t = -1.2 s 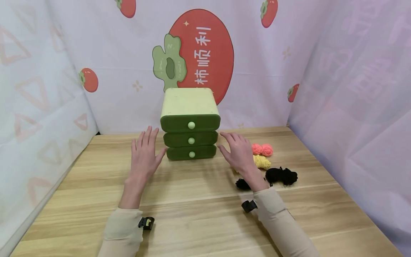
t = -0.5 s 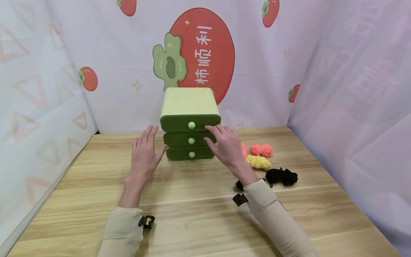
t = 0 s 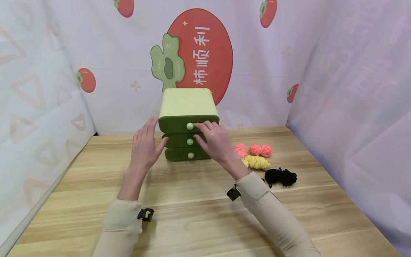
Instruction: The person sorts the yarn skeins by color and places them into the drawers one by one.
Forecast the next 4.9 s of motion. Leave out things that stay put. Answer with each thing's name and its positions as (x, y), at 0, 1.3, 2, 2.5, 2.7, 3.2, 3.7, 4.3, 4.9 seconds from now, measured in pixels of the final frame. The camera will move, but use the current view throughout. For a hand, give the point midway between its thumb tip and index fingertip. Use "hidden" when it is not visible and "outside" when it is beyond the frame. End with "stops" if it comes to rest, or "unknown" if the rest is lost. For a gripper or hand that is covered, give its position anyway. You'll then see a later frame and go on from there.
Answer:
green top drawer: (189, 124) (190, 127) (190, 133) stops
left hand: (161, 128) (167, 122) (165, 124) (165, 126) stops
right hand: (194, 130) (189, 130) (190, 137) (190, 140) (190, 140) (202, 138) (225, 124) (231, 132) (236, 145)

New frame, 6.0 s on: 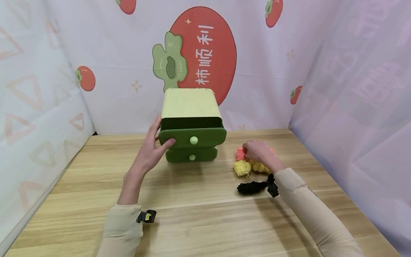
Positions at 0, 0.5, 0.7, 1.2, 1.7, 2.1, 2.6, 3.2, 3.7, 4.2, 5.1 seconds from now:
pink yarn skein: (241, 153) (242, 149) (240, 144) (238, 130) (229, 116) (211, 112) (185, 117) (177, 123) stops
right hand: (246, 156) (246, 152) (244, 147) (242, 134) (234, 121) (217, 116) (192, 119) (183, 127) (186, 126) (198, 123) (228, 124)

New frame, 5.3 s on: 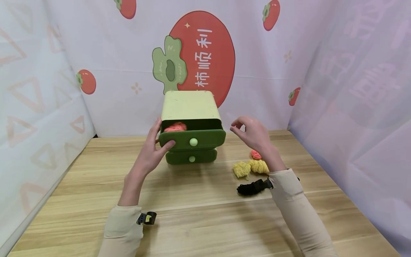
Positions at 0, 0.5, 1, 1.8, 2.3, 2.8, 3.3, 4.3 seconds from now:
pink yarn skein: (256, 155) (256, 155) (256, 155) (259, 153) (259, 155) (259, 154) (255, 148) (243, 138)
right hand: (231, 128) (241, 135) (252, 142) (257, 153) (259, 155) (261, 151) (255, 146) (244, 136)

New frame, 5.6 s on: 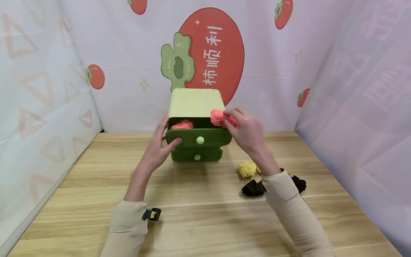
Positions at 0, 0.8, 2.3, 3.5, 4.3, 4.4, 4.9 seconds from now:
green top drawer: (199, 136) (199, 136) (199, 135) (197, 127) stops
pink yarn skein: (222, 119) (211, 123) (208, 127) hidden hidden hidden hidden
right hand: (224, 117) (212, 121) (198, 141) (196, 131) (199, 140) (198, 142) (196, 145)

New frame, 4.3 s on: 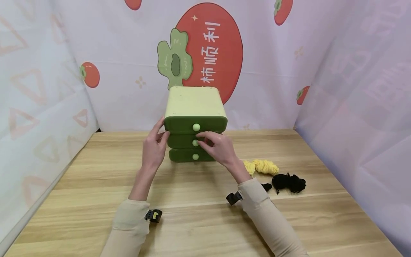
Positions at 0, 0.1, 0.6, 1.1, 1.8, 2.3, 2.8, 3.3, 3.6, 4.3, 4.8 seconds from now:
green middle drawer: (195, 141) (195, 141) (195, 141) (195, 142) (196, 142) (196, 145) (195, 151) stops
right hand: (196, 140) (196, 142) (194, 145) (195, 146) (196, 145) (196, 148) (196, 157) (196, 160) (199, 159) (234, 145) (243, 148)

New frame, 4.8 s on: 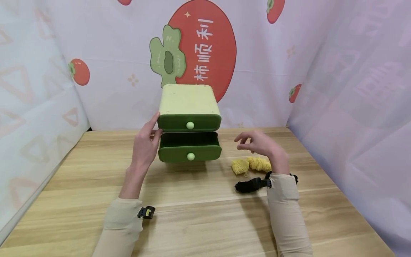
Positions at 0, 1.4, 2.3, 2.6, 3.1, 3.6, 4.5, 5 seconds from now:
small yellow yarn skein: (240, 166) (240, 167) (237, 158) (235, 151) (232, 141) (225, 135) (199, 132) (188, 133)
right hand: (237, 146) (244, 165) (241, 154) (240, 148) (240, 139) (234, 134) (210, 133) (197, 136)

